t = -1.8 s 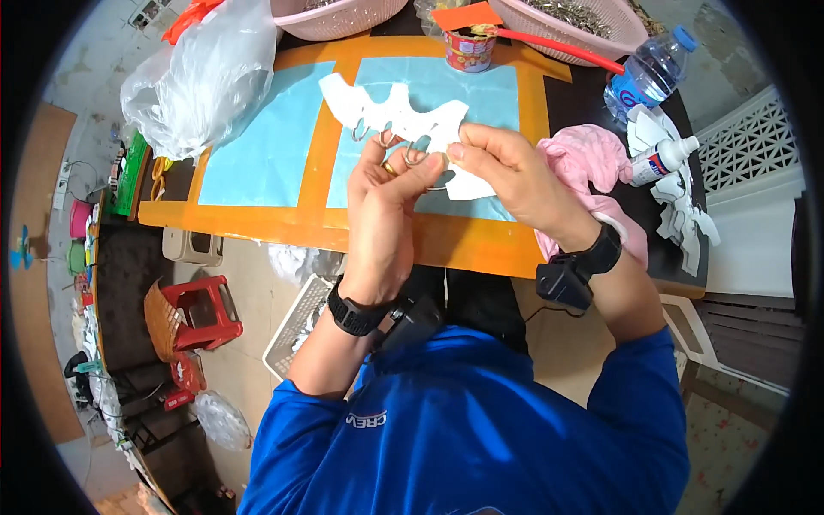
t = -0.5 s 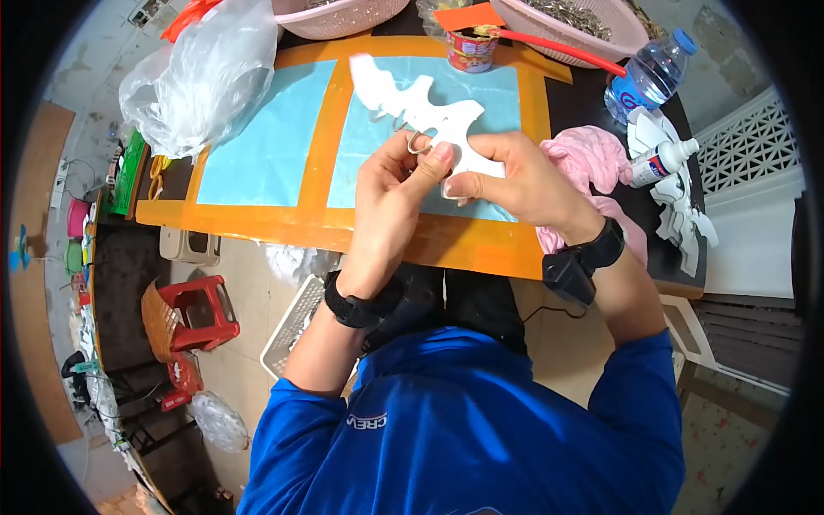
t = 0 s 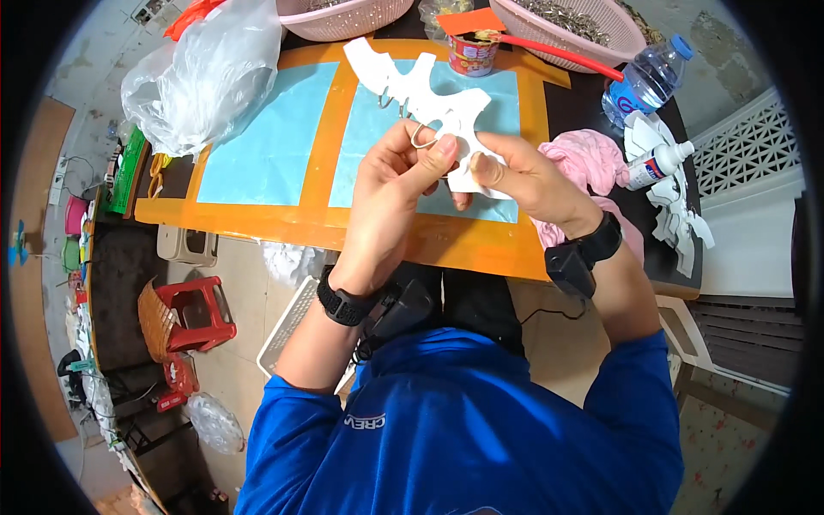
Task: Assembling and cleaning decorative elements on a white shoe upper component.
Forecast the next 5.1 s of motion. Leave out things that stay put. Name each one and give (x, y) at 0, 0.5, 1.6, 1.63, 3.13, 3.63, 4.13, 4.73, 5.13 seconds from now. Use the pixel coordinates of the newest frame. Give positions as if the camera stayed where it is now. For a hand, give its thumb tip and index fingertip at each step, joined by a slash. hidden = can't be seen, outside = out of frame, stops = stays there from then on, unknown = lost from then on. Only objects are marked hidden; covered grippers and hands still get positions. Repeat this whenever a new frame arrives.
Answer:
white shoe upper piece with metal loops: (435, 108) (444, 122) (434, 160) (434, 162) (445, 189) (451, 196) (442, 211) (451, 205) (448, 201)
left hand: (452, 138)/(442, 155) (468, 170)/(436, 154) (435, 174)/(422, 151) (439, 175)/(424, 152) (426, 192)/(435, 177) (424, 197)/(438, 185) (425, 215)/(429, 202) (435, 206)/(434, 194) (428, 202)/(424, 194)
right hand: (476, 158)/(441, 172) (472, 143)/(462, 136) (460, 168)/(455, 169) (459, 170)/(454, 170) (457, 185)/(455, 185) (457, 188)/(453, 190) (454, 200)/(452, 200) (453, 197)/(453, 199) (454, 191)/(459, 192)

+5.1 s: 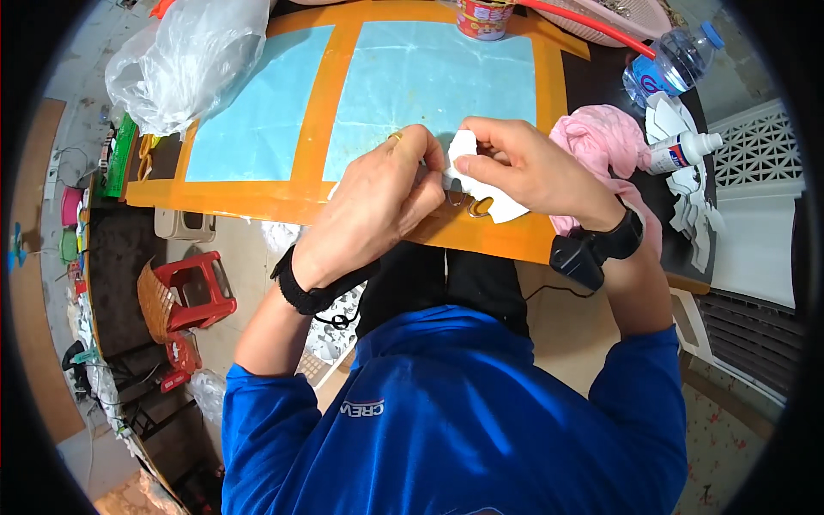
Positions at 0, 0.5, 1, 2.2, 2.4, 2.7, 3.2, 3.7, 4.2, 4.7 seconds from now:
left hand: (432, 176)/(428, 167) (436, 169)/(429, 162) (436, 175)/(423, 143) (445, 169)/(429, 140) (447, 174)/(432, 140) (446, 157)/(436, 137) (442, 141)/(443, 131) (457, 196)/(448, 151) (440, 162)/(444, 120) (446, 178)/(447, 99)
right hand: (461, 165)/(467, 165) (462, 160)/(465, 163) (462, 169)/(458, 174) (464, 162)/(467, 172) (462, 178)/(456, 175) (469, 158)/(468, 169) (468, 165)/(481, 172) (472, 176)/(500, 176) (479, 153)/(494, 162) (485, 167)/(448, 110)

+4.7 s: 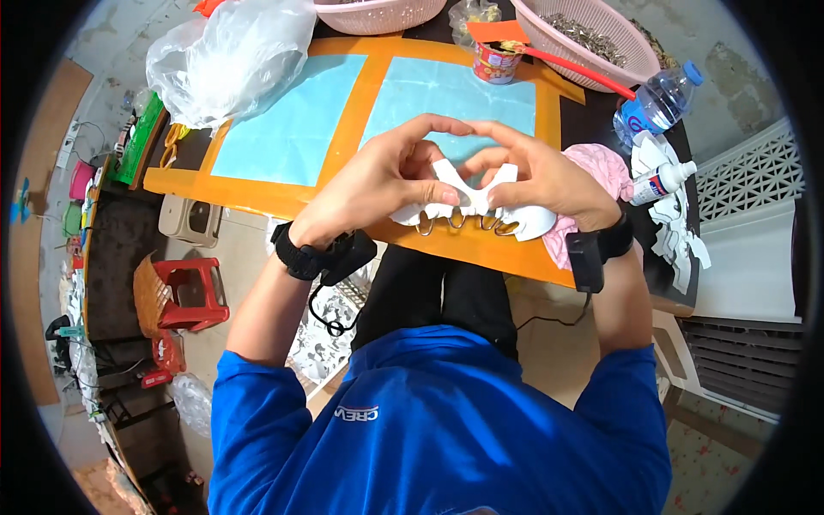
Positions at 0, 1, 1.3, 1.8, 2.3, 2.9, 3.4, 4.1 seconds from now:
white shoe upper piece with metal loops: (474, 200) (481, 163) (477, 167) (481, 168) (480, 166) (453, 185) (454, 193) (442, 191)
left hand: (455, 195)/(461, 131) (466, 159)/(461, 152) (462, 146)/(453, 131) (470, 143)/(452, 123) (453, 146)/(456, 148) (426, 190)/(411, 164) (351, 171)/(349, 154) (394, 180)/(393, 169)
right hand: (488, 187)/(461, 140) (472, 181)/(473, 178) (479, 177)/(474, 177) (483, 153)/(463, 154) (489, 146)/(470, 161) (479, 206)/(469, 177) (478, 176)/(466, 165) (431, 170)/(429, 170)

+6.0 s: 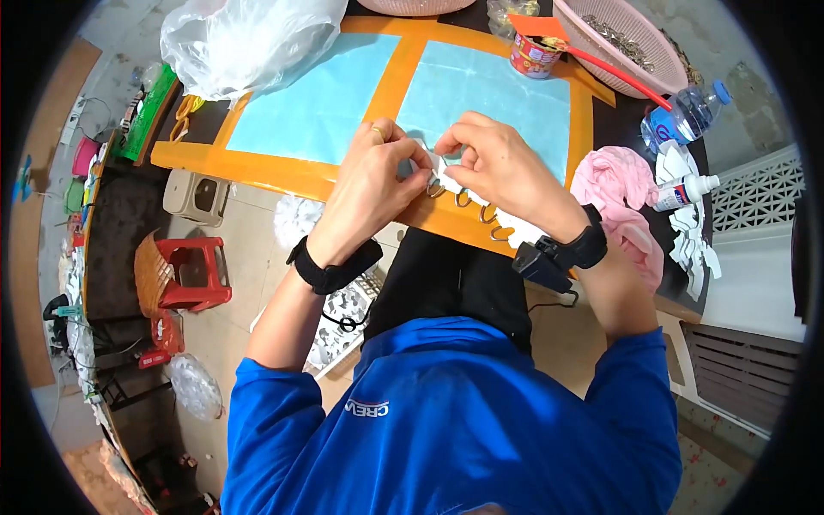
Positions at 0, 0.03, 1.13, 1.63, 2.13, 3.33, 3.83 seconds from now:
right hand: (455, 169)/(454, 162) (455, 169)/(453, 162) (447, 172)/(452, 157) (454, 173)/(452, 168) (447, 174)/(442, 172) (444, 175)/(432, 166) (445, 169)/(442, 170)

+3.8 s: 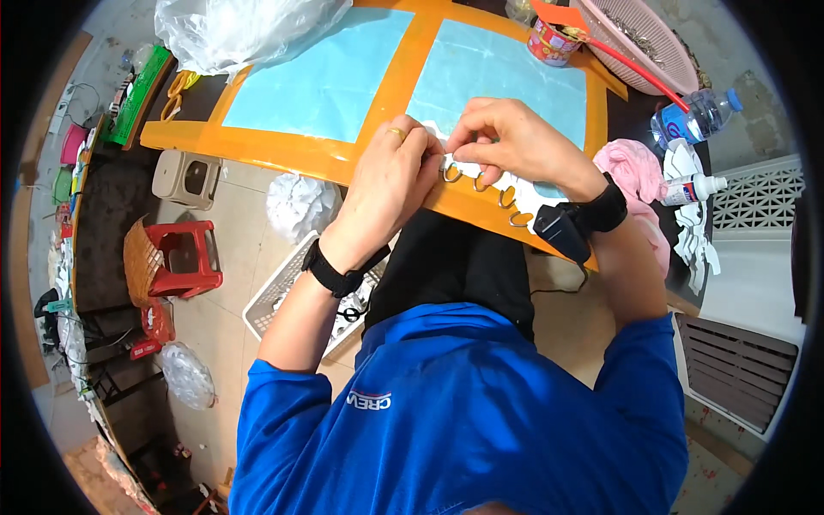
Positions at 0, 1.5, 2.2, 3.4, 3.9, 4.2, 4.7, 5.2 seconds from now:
white shoe upper piece with metal loops: (489, 178) (448, 154) (481, 174) (485, 147) (481, 162) (487, 155) stops
left hand: (434, 156)/(432, 148) (436, 155)/(423, 147) (430, 171)/(450, 149) (452, 227)/(443, 171) (459, 224)/(446, 152) (400, 160)/(366, 111) (450, 207)/(453, 142) (451, 193)/(412, 121)
right hand: (462, 151)/(458, 152) (461, 152)/(469, 151) (466, 149)/(484, 141) (470, 209)/(451, 164) (518, 188)/(490, 137) (505, 207)/(475, 157) (471, 218)/(467, 181) (487, 232)/(474, 182)

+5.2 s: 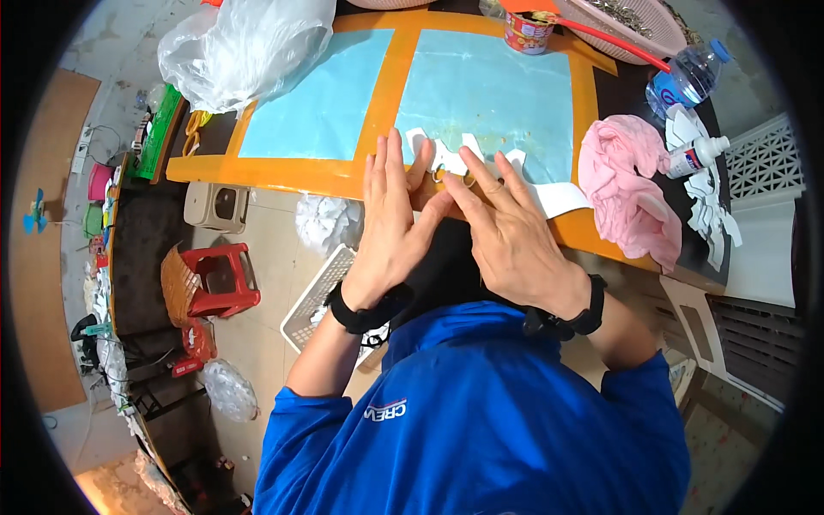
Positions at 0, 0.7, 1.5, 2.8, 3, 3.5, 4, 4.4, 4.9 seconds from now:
white shoe upper piece with metal loops: (471, 157) (475, 167) (480, 183) (480, 222) (481, 229) (482, 234) (476, 234) (473, 230) (466, 229)
left hand: (444, 196)/(399, 135) (408, 163)/(355, 116) (441, 192)/(414, 164) (463, 249)/(468, 244) (466, 251)/(477, 249) (427, 246)/(456, 256) (465, 269)/(453, 239) (460, 263)/(459, 237) (473, 267)/(460, 236)
right hand: (480, 229)/(459, 183) (488, 241)/(459, 212) (580, 207)/(588, 182) (482, 251)/(470, 264) (484, 249)/(476, 259) (488, 245)/(480, 259) (482, 253)/(476, 262) (476, 278)/(478, 282) (473, 280)/(478, 285)

